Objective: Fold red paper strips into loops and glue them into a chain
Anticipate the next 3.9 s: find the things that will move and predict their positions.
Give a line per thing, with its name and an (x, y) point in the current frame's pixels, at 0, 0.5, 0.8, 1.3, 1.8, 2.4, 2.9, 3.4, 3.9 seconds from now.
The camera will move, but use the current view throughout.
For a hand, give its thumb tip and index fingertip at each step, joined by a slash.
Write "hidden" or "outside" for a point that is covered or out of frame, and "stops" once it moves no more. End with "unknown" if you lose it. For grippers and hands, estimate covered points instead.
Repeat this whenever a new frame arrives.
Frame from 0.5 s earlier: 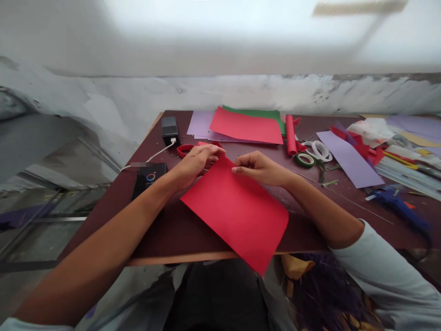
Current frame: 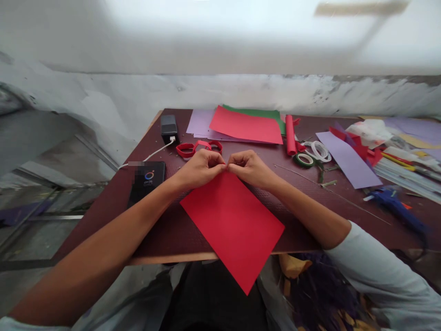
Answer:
red paper sheet: (233, 222) (224, 204) (213, 183) (240, 191) (243, 200) (223, 179) (227, 174) (232, 182) (231, 179)
left hand: (229, 168)/(226, 173) (215, 150)/(214, 157) (193, 138)/(193, 142) (220, 156)/(220, 158) (227, 163)/(227, 166) (207, 140)/(204, 144) (211, 146)/(209, 149) (228, 158)/(227, 163) (218, 145)/(217, 150)
right hand: (229, 167)/(236, 174) (235, 168)/(237, 174) (241, 164)/(246, 169) (248, 151)/(249, 152) (230, 164)/(234, 167) (245, 161)/(248, 162) (257, 145)/(258, 146) (232, 159)/(236, 163) (240, 154)/(240, 159)

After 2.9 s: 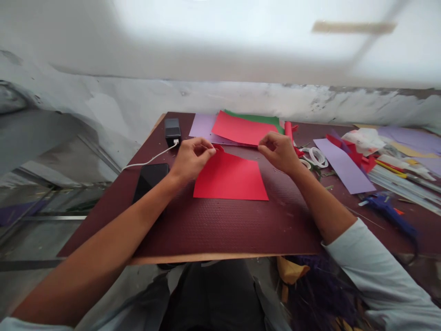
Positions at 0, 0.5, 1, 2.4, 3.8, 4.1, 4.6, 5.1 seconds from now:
red paper sheet: (229, 177) (235, 185) (234, 181) (237, 177) (221, 162) (211, 164) (216, 149) (251, 137)
left hand: (215, 149)/(213, 152) (231, 161)/(230, 166) (222, 148)/(221, 153) (233, 159)/(234, 160) (192, 135)/(189, 138) (185, 141)/(180, 143) (189, 129)/(187, 139) (242, 177)/(232, 136)
right hand: (259, 149)/(260, 151) (235, 162)/(239, 166) (243, 158)/(243, 162) (236, 157)/(237, 162) (246, 158)/(246, 148) (224, 183)/(217, 170) (236, 158)/(231, 161) (277, 123)/(271, 135)

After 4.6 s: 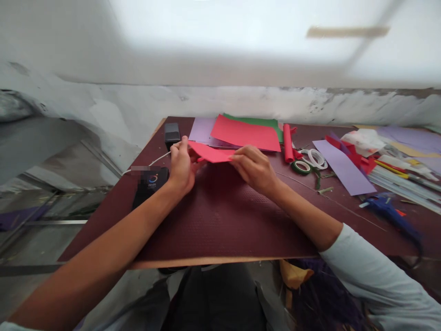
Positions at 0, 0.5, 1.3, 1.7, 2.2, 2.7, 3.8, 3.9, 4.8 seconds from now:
red paper sheet: (214, 154) (248, 141) (244, 151) (245, 150) (245, 149) (243, 155) (247, 171) (246, 178) (233, 223)
left hand: (187, 134)/(185, 144) (240, 180)/(229, 140) (239, 182)/(231, 145) (233, 170)/(231, 154) (226, 158)/(224, 163) (225, 157)/(220, 162) (220, 152)/(220, 155) (219, 152)/(220, 157) (226, 173)/(220, 179)
right hand: (233, 161)/(228, 165) (272, 127)/(267, 138) (258, 136)/(262, 147) (259, 136)/(265, 147) (254, 143)/(262, 150) (263, 143)/(256, 132) (269, 102)/(271, 114) unknown

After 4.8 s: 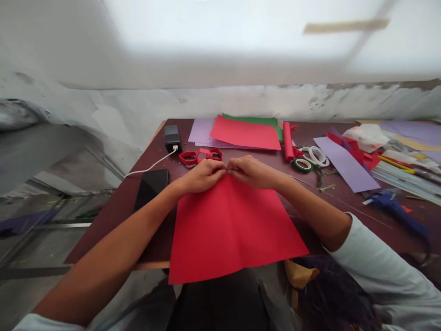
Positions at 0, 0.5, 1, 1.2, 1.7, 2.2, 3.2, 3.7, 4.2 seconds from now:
red paper sheet: (234, 223) (231, 224) (232, 219) (234, 218) (233, 212) (231, 209) (232, 180) (233, 176) (230, 169)
left hand: (226, 173)/(220, 180) (227, 166)/(223, 175) (223, 171)/(219, 179) (223, 171)/(220, 178) (218, 169)/(208, 176) (219, 168)/(212, 171) (206, 148)/(203, 155) (200, 144)/(200, 152) (195, 142)/(196, 149)
right hand: (230, 171)/(231, 176) (229, 167)/(235, 171) (236, 168)/(244, 173) (236, 168)/(246, 172) (247, 166)/(264, 167) (251, 162)/(265, 166) (262, 149)/(262, 156) unknown

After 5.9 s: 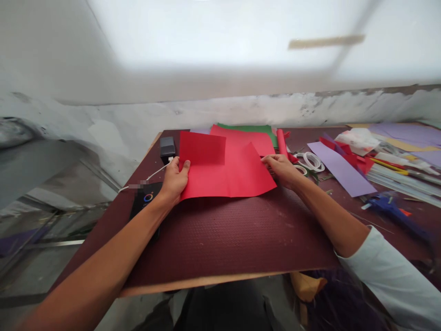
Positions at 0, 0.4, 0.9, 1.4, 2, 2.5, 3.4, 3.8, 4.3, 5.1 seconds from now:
red paper sheet: (226, 169) (227, 170) (229, 170) (231, 170) (232, 163) (224, 158) (220, 166) (192, 159) (198, 164) (209, 174)
red paper half sheet: hidden hidden hidden hidden hidden hidden hidden (247, 155) (240, 165) (255, 156)

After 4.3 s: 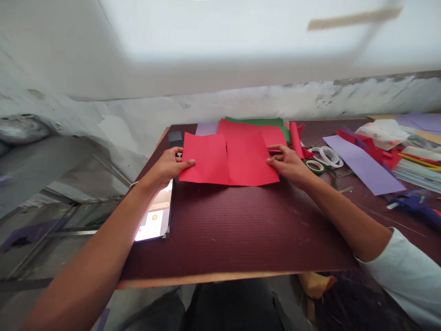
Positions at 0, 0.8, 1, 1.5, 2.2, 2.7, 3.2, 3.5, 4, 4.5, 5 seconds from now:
red paper sheet: (207, 159) (220, 169) (243, 202) (246, 210) (242, 201) (244, 199) (248, 195) (262, 199) (254, 196) (246, 199) (244, 202)
red paper half sheet: (252, 160) (266, 151) (265, 146) stops
left hand: (196, 162)/(191, 154) (210, 162)/(210, 149) (227, 193)/(227, 168) (257, 243)/(257, 207) (228, 203)/(234, 193) (237, 214)/(241, 194) (230, 220)/(233, 209) (236, 243)/(234, 213) (214, 214)/(230, 212) (215, 217)/(231, 203) (239, 273)/(243, 219)
right hand: (263, 160)/(266, 151) (284, 147)/(287, 136) (279, 147)/(282, 134) (262, 159)/(259, 155) (255, 175)/(248, 166) (267, 184)/(260, 183) (281, 189)/(272, 191) (290, 182)/(283, 184) (286, 206)/(274, 197) (275, 194)/(280, 198) (267, 188)/(267, 191)

